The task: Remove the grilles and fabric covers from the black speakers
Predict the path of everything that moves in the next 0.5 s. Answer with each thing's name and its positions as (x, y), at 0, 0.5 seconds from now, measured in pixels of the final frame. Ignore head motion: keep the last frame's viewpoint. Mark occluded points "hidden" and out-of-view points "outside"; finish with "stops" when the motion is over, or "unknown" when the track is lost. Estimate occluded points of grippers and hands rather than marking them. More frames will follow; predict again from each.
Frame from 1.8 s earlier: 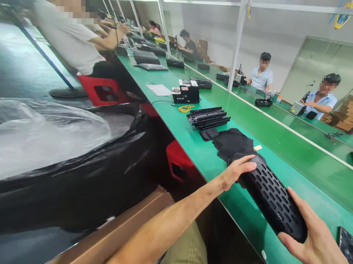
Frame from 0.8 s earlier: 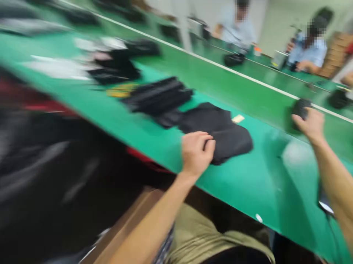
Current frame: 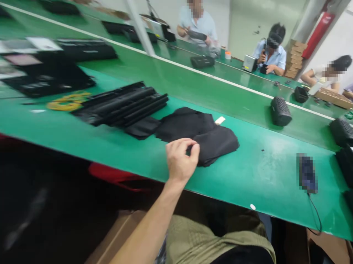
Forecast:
black speaker body: (349, 202) (272, 147)

